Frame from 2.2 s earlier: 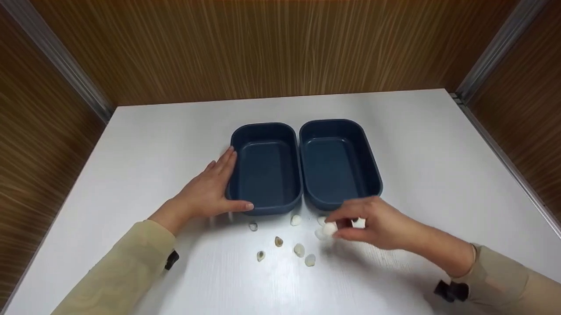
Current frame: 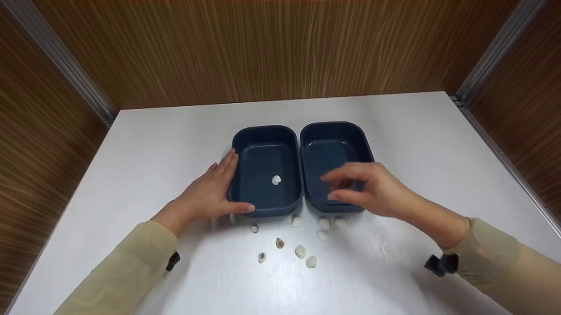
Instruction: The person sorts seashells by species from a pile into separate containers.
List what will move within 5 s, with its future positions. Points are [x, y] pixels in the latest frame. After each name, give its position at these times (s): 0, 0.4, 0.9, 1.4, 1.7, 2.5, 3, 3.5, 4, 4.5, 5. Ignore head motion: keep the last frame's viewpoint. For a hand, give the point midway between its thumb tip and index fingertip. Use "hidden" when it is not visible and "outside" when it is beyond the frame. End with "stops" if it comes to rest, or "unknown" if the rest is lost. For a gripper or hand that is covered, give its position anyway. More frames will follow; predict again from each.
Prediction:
small white seashell: [340, 223] [340, 223] [340, 223] [340, 223] [340, 223] [342, 230] [343, 233] [344, 236] stops

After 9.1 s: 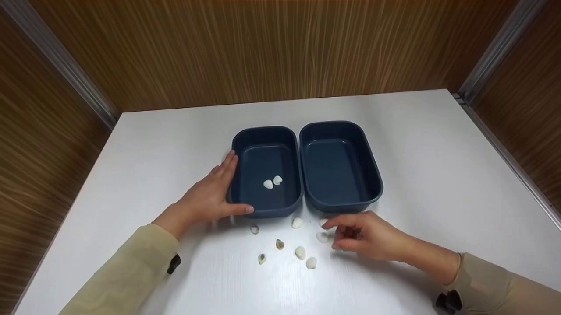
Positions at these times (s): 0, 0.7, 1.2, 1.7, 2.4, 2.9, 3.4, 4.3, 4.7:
small white seashell: [323, 237] [323, 237] [323, 237] [323, 237] [324, 240] [324, 241] [323, 244] [327, 242] [321, 222]

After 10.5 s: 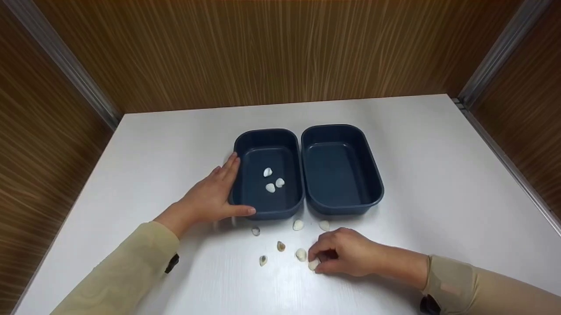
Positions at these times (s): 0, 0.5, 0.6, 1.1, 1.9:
small white seashell: [314, 264] [315, 263] [316, 262] [314, 253] [288, 178]
right hand: [319, 263] [321, 262] [321, 262] [320, 251] [296, 179]

